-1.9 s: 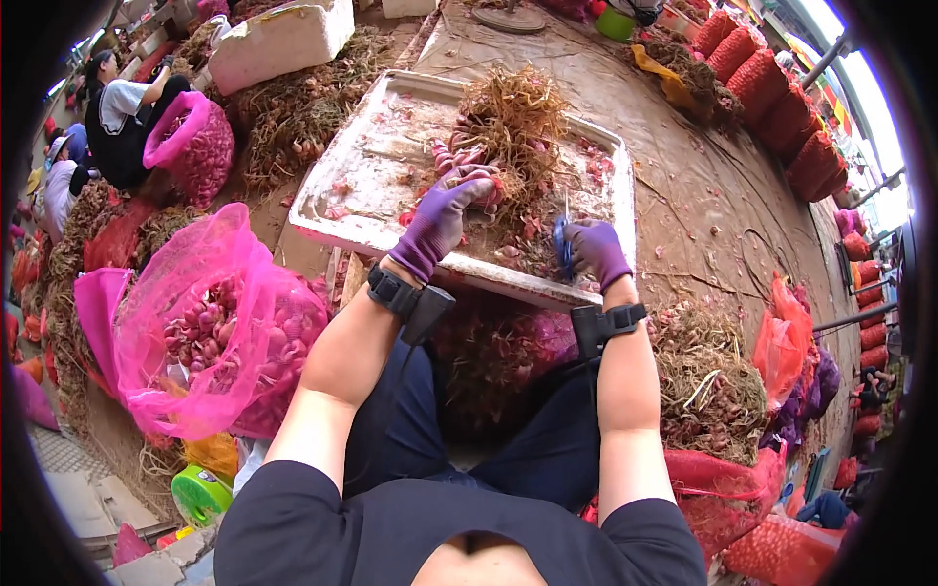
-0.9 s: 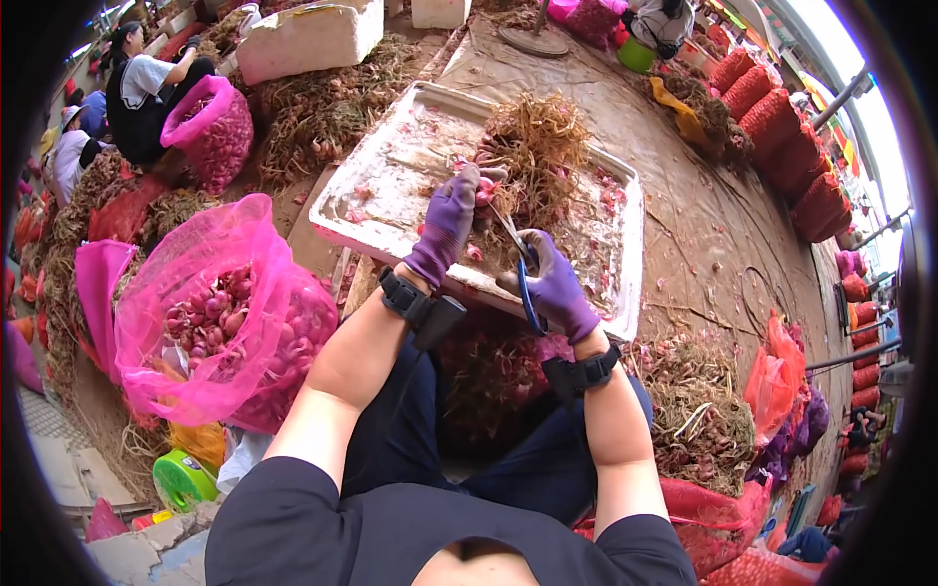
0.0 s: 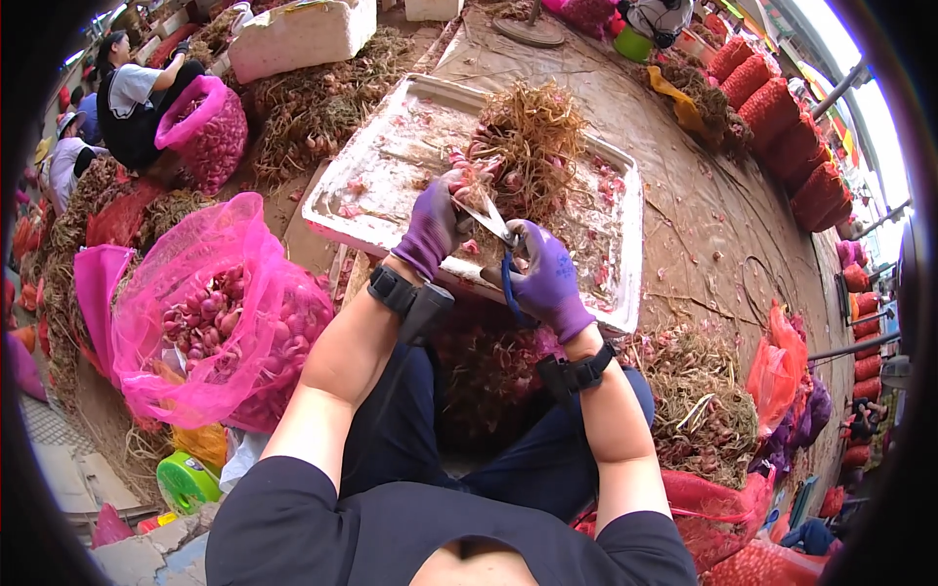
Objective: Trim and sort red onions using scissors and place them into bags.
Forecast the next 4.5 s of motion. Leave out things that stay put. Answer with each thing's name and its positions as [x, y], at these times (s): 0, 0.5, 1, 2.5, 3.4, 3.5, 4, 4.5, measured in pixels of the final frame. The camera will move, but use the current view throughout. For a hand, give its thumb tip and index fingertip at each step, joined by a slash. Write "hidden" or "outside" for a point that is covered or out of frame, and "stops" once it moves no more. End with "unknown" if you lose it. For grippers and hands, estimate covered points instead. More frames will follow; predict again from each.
blue-handled scissors: [507, 246] [521, 244] [518, 241] [523, 239] [583, 227] [582, 230] [569, 224] [575, 222]
small red onion cluster: [465, 185] [477, 203] [463, 175] [481, 205] [544, 230] [543, 230] [526, 229] [530, 211]
left hand: [464, 175]/[483, 184] [480, 184]/[480, 208] [445, 159]/[458, 175] [486, 184]/[516, 196] [540, 233]/[547, 214] [534, 228]/[542, 213] [513, 201]/[521, 199] [535, 220]/[540, 217]
right hand: [489, 267]/[514, 230] [502, 257]/[520, 230] [491, 265]/[520, 226] [505, 258]/[529, 229] [567, 226]/[570, 216] [566, 229]/[567, 218] [549, 226]/[553, 215] [550, 225]/[565, 209]

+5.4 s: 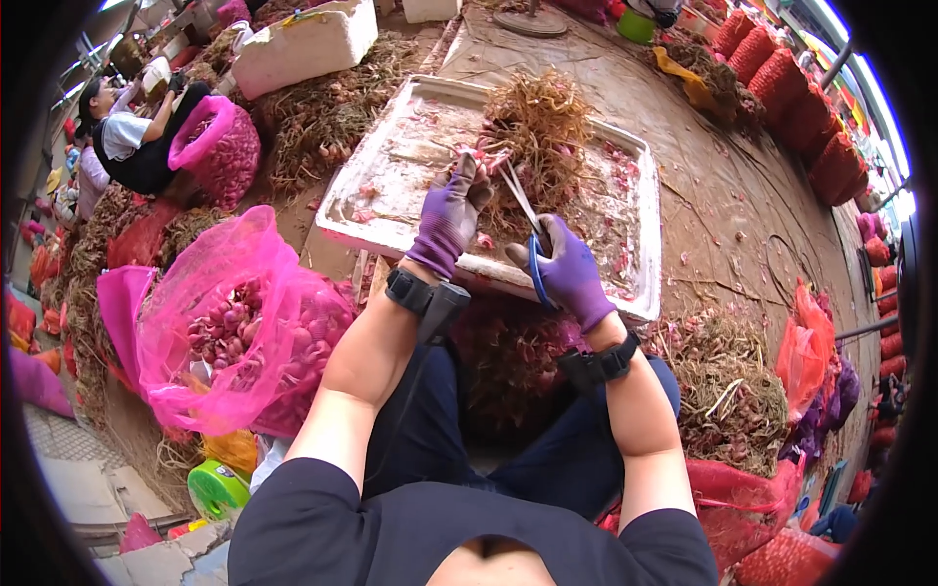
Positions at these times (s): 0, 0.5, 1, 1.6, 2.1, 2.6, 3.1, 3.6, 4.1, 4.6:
blue-handled scissors: [536, 231] [530, 233] [614, 198] [617, 202] [620, 206] [590, 218] [555, 245] [573, 223] [538, 240] [574, 212]
small red onion cluster: [478, 167] [488, 173] [437, 150] hidden hidden hidden hidden hidden hidden hidden
red onion with loose skin: hidden hidden hidden hidden hidden [222, 282] [507, 264] [472, 213] [451, 210] [205, 306]
left hand: [464, 159]/[475, 163] [490, 171]/[501, 164] [461, 159]/[447, 148] [299, 342]/[290, 307] [276, 279]/[268, 270] [208, 292]/[222, 277] [504, 279]/[515, 248] [464, 219]/[466, 214] [442, 218]/[450, 186] [205, 316]/[205, 289]
right hand: [509, 252]/[539, 226] [514, 244]/[534, 233] [596, 195]/[601, 184] [605, 196]/[597, 188] [607, 195]/[597, 193] [558, 221]/[564, 198] [529, 264]/[530, 227] [554, 218]/[544, 222] [507, 245]/[512, 256] [566, 209]/[547, 205]

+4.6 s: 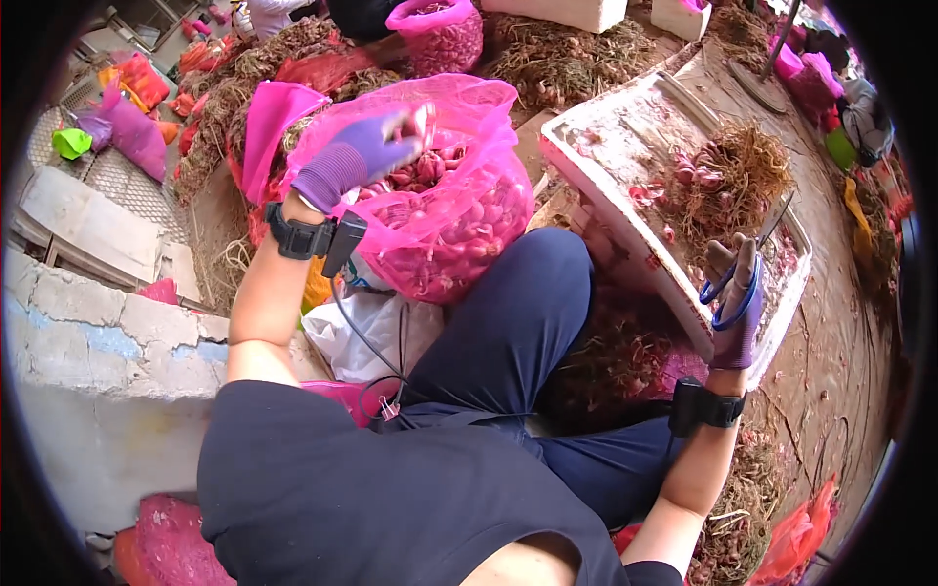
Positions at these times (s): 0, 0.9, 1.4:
blue-handled scissors: [752, 256] [768, 277] [768, 272]
left hand: [418, 130]/[424, 113] [582, 277]/[557, 238] [635, 242]/[637, 206]
right hand: [752, 248]/[732, 240] [766, 263]/[753, 252] [765, 251]/[754, 253]

